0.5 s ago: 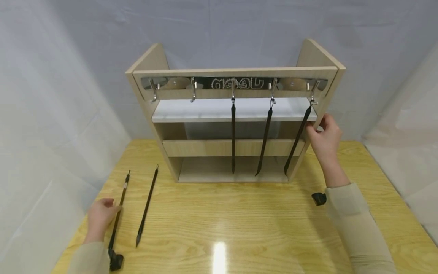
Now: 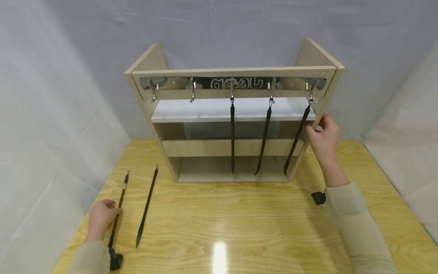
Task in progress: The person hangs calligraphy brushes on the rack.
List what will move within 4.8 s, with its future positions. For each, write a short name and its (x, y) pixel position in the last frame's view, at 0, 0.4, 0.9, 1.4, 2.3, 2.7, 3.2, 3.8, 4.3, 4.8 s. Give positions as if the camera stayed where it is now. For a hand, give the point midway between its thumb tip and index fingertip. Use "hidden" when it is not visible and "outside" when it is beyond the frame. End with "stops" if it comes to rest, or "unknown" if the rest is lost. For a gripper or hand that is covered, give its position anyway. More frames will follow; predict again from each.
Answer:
brown calligraphy brush with white label: (120, 209) (119, 209) (118, 202) (122, 191) (137, 172) (143, 167) (157, 162) (171, 158) (179, 154) (185, 151)
left hand: (116, 204) (116, 204) (117, 197) (120, 186) (135, 173) (142, 169) (155, 166) (169, 161) (176, 159) (183, 158)

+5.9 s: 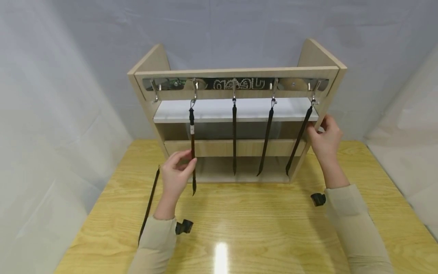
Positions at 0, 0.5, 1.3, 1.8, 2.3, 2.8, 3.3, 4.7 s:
brown calligraphy brush with white label: (193, 150) (194, 149) (196, 149) (197, 146) (202, 143) stops
left hand: (190, 155) (192, 154) (193, 153) (194, 151) (198, 148) (199, 147) (199, 147) (196, 151)

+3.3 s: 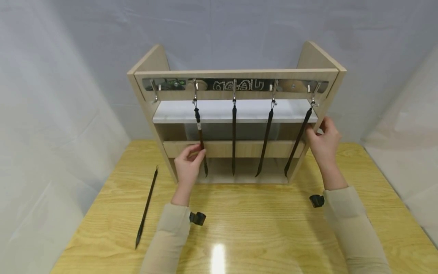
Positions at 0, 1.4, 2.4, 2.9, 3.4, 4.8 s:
left hand: (198, 147) (195, 151) (183, 160) (177, 164) (171, 168) (152, 180)

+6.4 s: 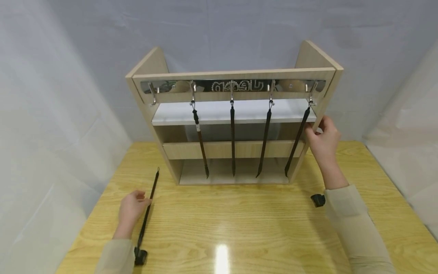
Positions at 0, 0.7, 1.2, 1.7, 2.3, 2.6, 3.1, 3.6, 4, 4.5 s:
dark calligraphy brush: (149, 207) (149, 207) (149, 208) (150, 208) (149, 207) (150, 204) (149, 197) (146, 186) (144, 179) (144, 174)
left hand: (145, 195) (145, 198) (147, 201) (147, 202) (146, 202) (145, 201) (146, 194) (143, 184) (142, 179) (142, 175)

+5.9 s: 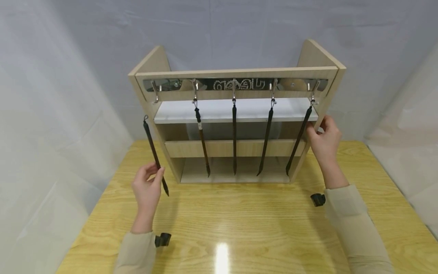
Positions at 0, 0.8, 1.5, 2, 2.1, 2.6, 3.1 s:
dark calligraphy brush: (156, 158) (160, 149) (162, 148) (162, 148) (162, 148) (164, 149) (166, 145)
left hand: (157, 165) (162, 159) (162, 156) (162, 156) (163, 155) (165, 156) (167, 154)

